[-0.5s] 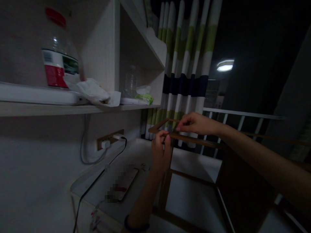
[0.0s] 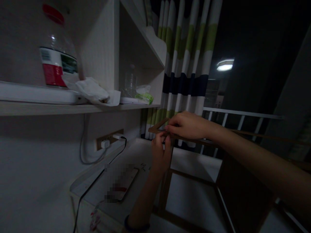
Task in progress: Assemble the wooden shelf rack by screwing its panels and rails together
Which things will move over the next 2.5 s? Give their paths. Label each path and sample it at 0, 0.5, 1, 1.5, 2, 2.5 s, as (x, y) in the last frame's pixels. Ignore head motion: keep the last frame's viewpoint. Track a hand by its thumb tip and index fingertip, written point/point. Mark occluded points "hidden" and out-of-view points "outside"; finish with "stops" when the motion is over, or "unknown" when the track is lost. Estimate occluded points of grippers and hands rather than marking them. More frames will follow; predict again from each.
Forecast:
small metal hex key: (166, 132) (165, 129) (167, 128) (173, 130) stops
right hand: (167, 128)/(173, 135) (155, 120)/(164, 129) (166, 123)/(167, 127) (177, 128)/(176, 129) (180, 131)/(181, 133) (182, 135)/(181, 136)

